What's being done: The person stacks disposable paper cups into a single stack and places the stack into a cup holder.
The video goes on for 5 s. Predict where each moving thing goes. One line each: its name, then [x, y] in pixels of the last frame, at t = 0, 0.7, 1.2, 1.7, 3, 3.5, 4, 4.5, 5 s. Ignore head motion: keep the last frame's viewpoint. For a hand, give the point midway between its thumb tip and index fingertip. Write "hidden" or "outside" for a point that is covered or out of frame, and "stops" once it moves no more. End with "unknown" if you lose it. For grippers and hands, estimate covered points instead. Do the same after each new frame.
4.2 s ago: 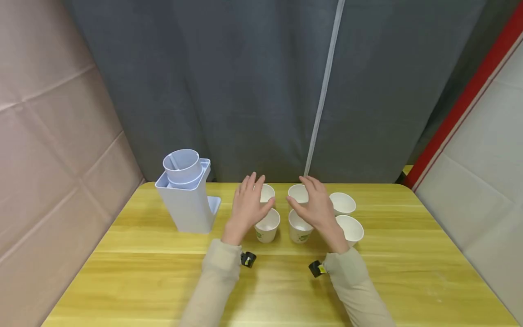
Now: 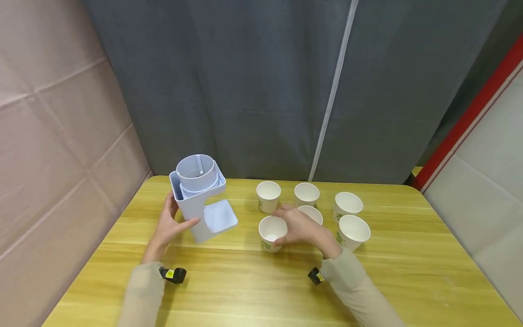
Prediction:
white paper cup: [272, 233] [274, 239] [274, 244] stops
left hand: [185, 205] [182, 212] [180, 215] [180, 213] [178, 255] [208, 258] [236, 248] [258, 242] [267, 244]
right hand: [272, 233] [273, 238] [274, 243] [274, 244] [295, 238] [312, 238] [331, 235] [347, 232] [362, 230]

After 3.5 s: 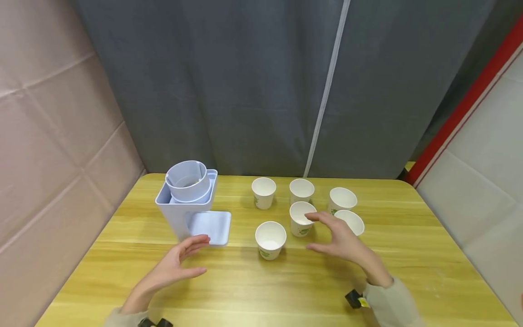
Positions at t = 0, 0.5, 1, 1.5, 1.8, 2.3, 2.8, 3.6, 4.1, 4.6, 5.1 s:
left hand: [204, 255] [232, 244] [254, 238] [262, 240] [265, 240] [269, 238] [272, 242] stops
right hand: [307, 234] [325, 231] [341, 227] [356, 225] [357, 226] [355, 226] [353, 225] [349, 224] [347, 224] stops

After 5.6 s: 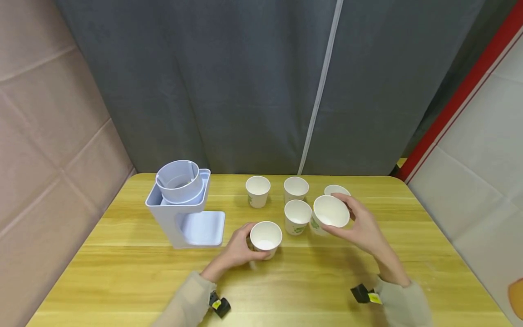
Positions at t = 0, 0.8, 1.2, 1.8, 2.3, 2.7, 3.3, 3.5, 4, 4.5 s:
white paper cup: [329, 215] [289, 209] [273, 219] [266, 230] [266, 234] stops
right hand: [328, 213] [286, 207] [270, 217] [263, 230] [262, 235] [263, 236] [263, 237] [264, 237] [268, 232] [288, 217]

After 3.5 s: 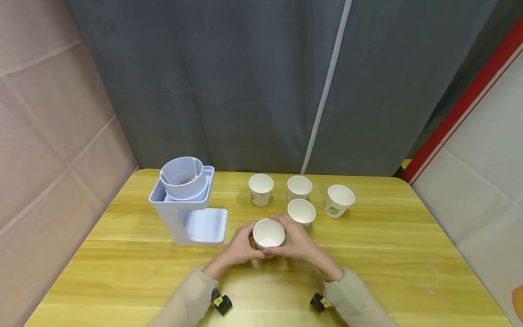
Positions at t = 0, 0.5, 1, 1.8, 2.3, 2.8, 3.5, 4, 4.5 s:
right hand: [266, 236] [271, 231] [291, 216] [311, 212] [308, 214] [305, 214] stops

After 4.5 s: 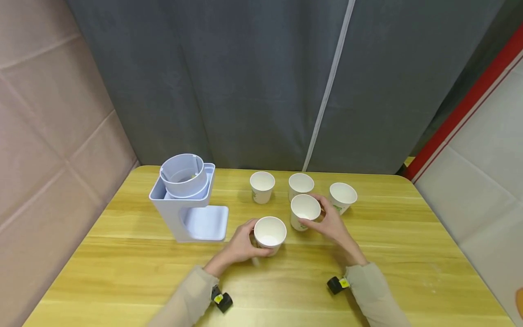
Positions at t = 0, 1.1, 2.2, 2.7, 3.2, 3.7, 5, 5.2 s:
white paper cup: [305, 212] [302, 193] [278, 196] [273, 213] [272, 222] [270, 229] stops
right hand: [306, 210] [303, 191] [277, 194] [272, 210] [271, 220] [269, 229] [277, 226] [285, 222]

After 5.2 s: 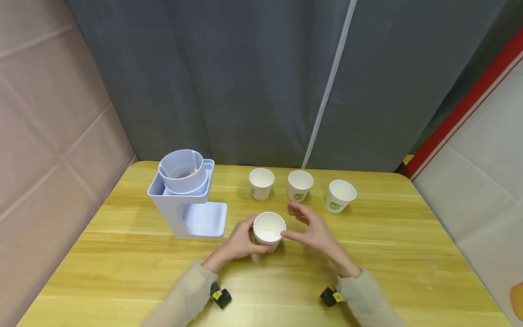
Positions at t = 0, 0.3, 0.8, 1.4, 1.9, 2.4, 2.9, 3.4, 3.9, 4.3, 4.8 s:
right hand: [284, 219] [299, 216] [321, 214] [345, 207] [357, 199] [352, 194] [346, 191] stops

